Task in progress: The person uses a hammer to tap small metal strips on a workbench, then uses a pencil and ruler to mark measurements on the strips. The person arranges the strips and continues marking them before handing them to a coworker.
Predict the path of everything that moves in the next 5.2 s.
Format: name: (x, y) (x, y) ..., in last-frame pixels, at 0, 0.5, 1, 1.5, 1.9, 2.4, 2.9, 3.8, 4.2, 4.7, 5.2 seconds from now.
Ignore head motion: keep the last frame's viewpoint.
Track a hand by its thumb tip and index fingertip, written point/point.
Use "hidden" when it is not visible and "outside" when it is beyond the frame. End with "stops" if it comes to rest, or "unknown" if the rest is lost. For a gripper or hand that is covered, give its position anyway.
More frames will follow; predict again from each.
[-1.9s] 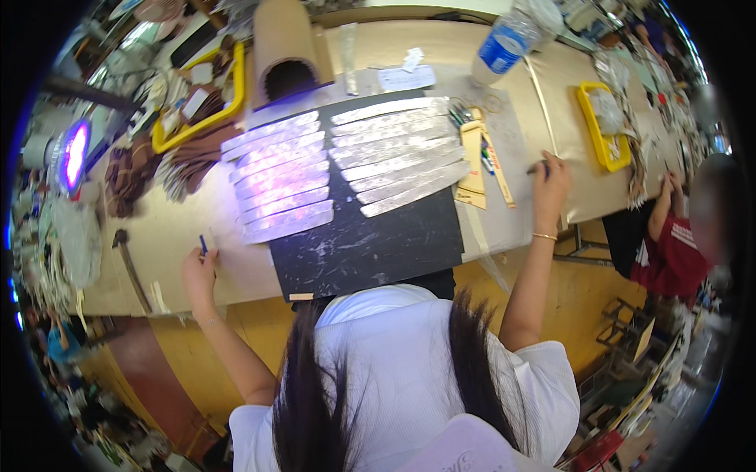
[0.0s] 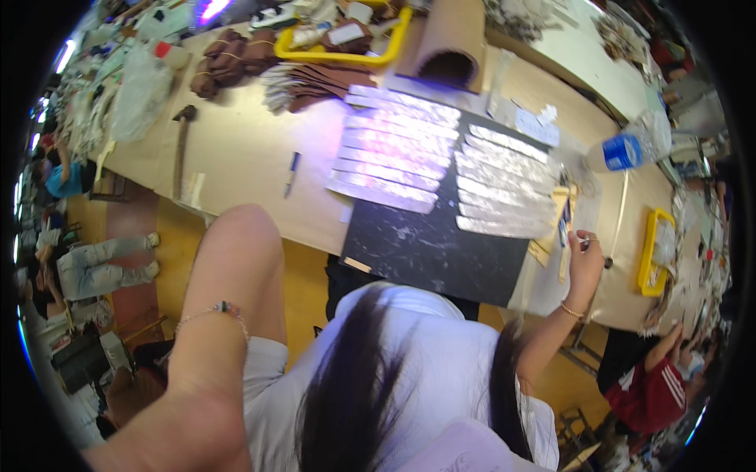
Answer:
green pencil: (582, 244) (344, 152) (365, 113) (461, 185) (514, 236) (554, 280) (575, 322) (546, 263) (559, 254) (561, 237) (553, 230)
tan ruler template strip: (566, 236) (566, 236) (566, 236) (566, 236) (566, 236) (565, 225) (582, 273) (399, 174) (367, 187) stops
blue-capped pen: (292, 173) (279, 174) (263, 129) (655, 258) hidden hidden hidden hidden hidden hidden hidden
right hand: (569, 234)/(579, 234) (302, 178)/(299, 172) (298, 137)/(297, 129) (642, 250)/(646, 245) (649, 274)/(649, 274) (551, 251)/(558, 251) (567, 292)/(570, 291) (604, 227)/(573, 203) (607, 214)/(580, 196) (555, 204)/(533, 193) (548, 206)/(530, 198)

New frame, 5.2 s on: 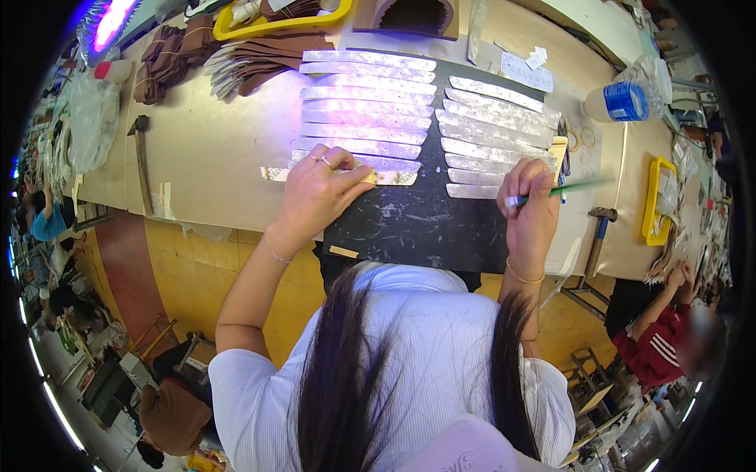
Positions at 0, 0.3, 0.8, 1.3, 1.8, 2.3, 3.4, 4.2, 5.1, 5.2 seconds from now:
green pencil: (555, 191) (553, 170) (466, 193) (437, 207) (423, 209) (414, 198) (500, 195) (452, 175) (455, 158) (494, 158)
tan ruler template strip: (339, 176) (338, 177) (331, 175) (327, 175) (323, 175) (320, 173) (336, 157) (327, 158) (326, 156) (321, 154)
left hand: (366, 186)/(367, 171) (367, 186)/(368, 170) (367, 184)/(374, 167) (368, 184)/(373, 166) (370, 183)/(373, 167) (371, 183)/(373, 169) (371, 171)/(377, 154) (374, 170)/(376, 156) (375, 169)/(376, 155) (369, 163)/(371, 148)
right hand: (549, 168)/(527, 157) (529, 181)/(549, 141) (472, 206)/(452, 166) (404, 188)/(411, 176) (395, 192)/(398, 183) (385, 187)/(394, 180) (466, 163)/(467, 159) (409, 168)/(414, 159) (414, 154)/(418, 153) (445, 139)/(445, 138)

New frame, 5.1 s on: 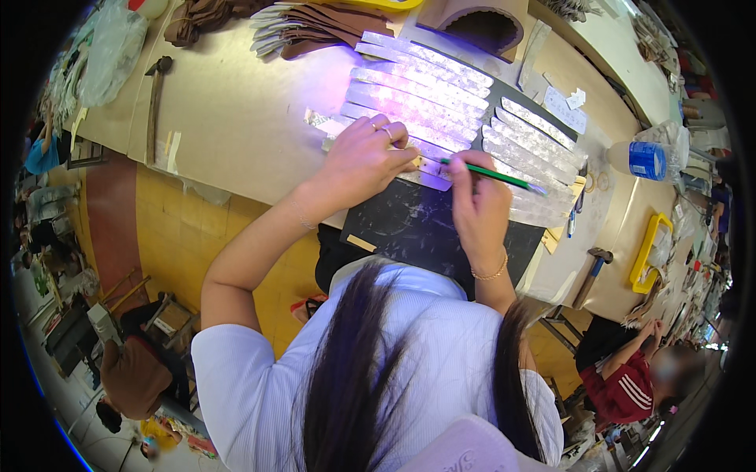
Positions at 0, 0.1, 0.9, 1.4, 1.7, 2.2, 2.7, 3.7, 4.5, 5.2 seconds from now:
green pencil: (491, 175) (530, 184) (535, 193) (515, 183) (484, 165) (460, 161) (539, 169) (532, 179) (470, 141) (553, 167)
tan ruler template strip: (382, 143) (377, 140) (383, 134) (384, 132) (383, 131) (382, 130) (384, 116) (391, 120) (388, 115) (394, 113)
left hand: (408, 167)/(413, 153) (405, 159)/(411, 145) (409, 155)/(418, 139) (413, 154)/(418, 140) (415, 155)/(419, 139) (415, 154)/(417, 139) (408, 136)/(414, 119) (420, 142)/(427, 126) (426, 141)/(422, 129) (423, 134)/(426, 116)
right hand: (454, 161)/(456, 161) (490, 155)/(487, 153) (503, 168)/(501, 162) (475, 161)/(476, 156) (445, 152)/(447, 149) (430, 149)/(436, 146) (503, 144)/(501, 140) (496, 155)/(495, 150) (441, 132)/(444, 131) (525, 141)/(518, 138)

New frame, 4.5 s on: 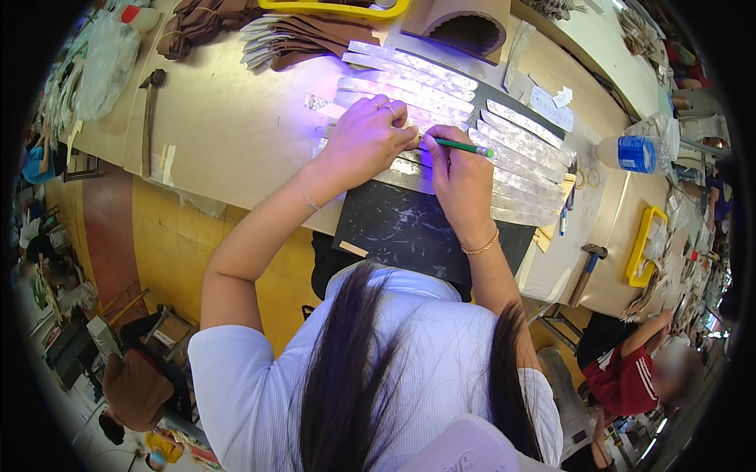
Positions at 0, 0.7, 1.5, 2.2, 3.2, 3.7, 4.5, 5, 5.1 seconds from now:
green pencil: (457, 145) (541, 166) (523, 156) (475, 122) (532, 143) (533, 146) (487, 119) (468, 114) (469, 116)
tan ruler template strip: (377, 123) (383, 120) (386, 117) (384, 114) (388, 106) stops
left hand: (415, 147)/(410, 136) (412, 140)/(414, 122) (417, 135)/(420, 122) (422, 136)/(419, 124) (418, 125)/(421, 108) (420, 125)/(424, 110) stops
right hand: (428, 137)/(431, 136) (512, 142)/(505, 139) (488, 137)/(485, 134) (441, 121)/(443, 120) (499, 123)/(494, 123) (497, 126)/(493, 126) (452, 113)/(453, 113) (437, 112)/(442, 111) (439, 111)/(443, 112)

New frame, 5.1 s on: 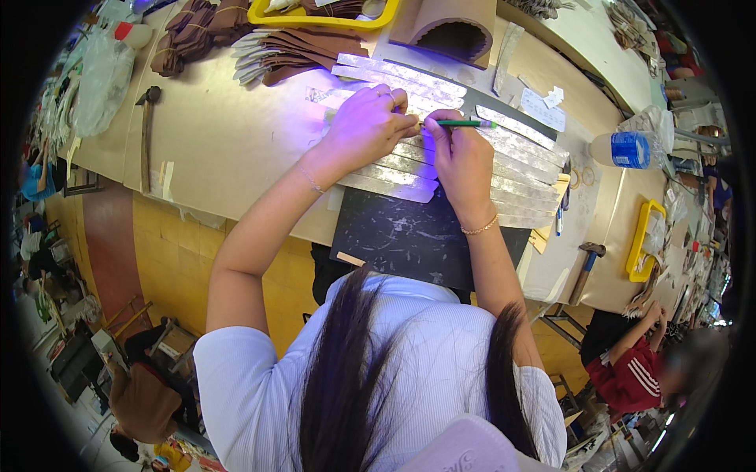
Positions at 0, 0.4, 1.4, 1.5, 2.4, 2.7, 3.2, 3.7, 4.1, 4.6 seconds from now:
green pencil: (458, 123) (538, 133) (500, 126) (485, 115) (405, 100) (420, 90) (480, 152) (533, 186) (533, 187) (527, 186)
tan ruler template strip: (378, 112) (371, 100) (382, 104) (381, 104) (369, 97) (372, 96) (377, 96) (377, 86) (383, 93) (386, 94)
left hand: (416, 133)/(411, 124) (404, 115)/(404, 100) (412, 122)/(415, 110) (413, 122)/(415, 111) (389, 117)/(385, 111) (385, 116)/(388, 107) (397, 118)/(399, 106) (402, 101)/(402, 89) (408, 108)/(408, 93) (412, 111)/(413, 98)
right hand: (428, 120)/(433, 120) (502, 110)/(495, 111) (468, 117)/(466, 117) (450, 111)/(450, 110) (407, 113)/(414, 100) (411, 107)/(418, 98) (472, 112)/(479, 106) (514, 145)/(519, 146) (510, 147)/(513, 150) (503, 148)/(507, 150)

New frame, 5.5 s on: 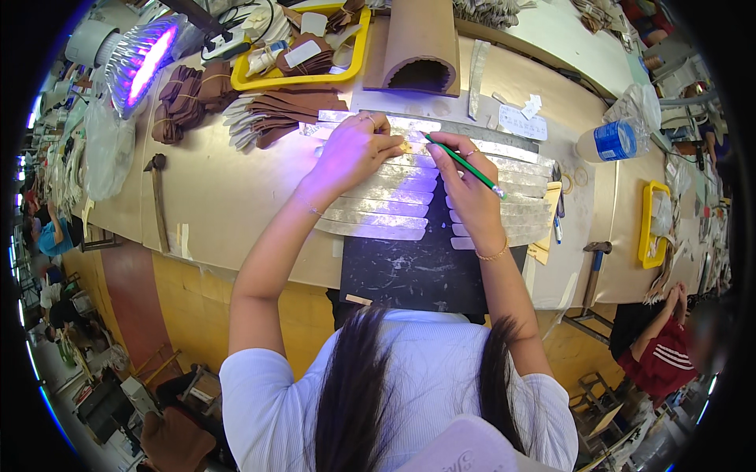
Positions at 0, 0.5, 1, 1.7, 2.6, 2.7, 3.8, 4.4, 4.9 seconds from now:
green pencil: (463, 164) (445, 140) (441, 129) (501, 143) (438, 120) (437, 120) (463, 121) (516, 147) (518, 152)
tan ruler template strip: (370, 140) (369, 139) (369, 138) (368, 130) (369, 125) (369, 125) (370, 130) (369, 117) (372, 118)
left hand: (400, 155)/(399, 144) (403, 154)/(398, 145) (404, 153)/(400, 144) (396, 142)/(395, 130) (399, 139)/(398, 132) (400, 139)/(398, 133) (398, 139)/(396, 128) (394, 129)/(394, 114) (398, 130)/(398, 117)
right hand: (432, 150)/(433, 139) (416, 137)/(417, 140) (416, 130)/(418, 134) (472, 127)/(465, 131) (411, 122)/(414, 124) (411, 122)/(413, 124) (431, 116)/(431, 118) (485, 129)/(475, 128) (487, 134)/(478, 132)

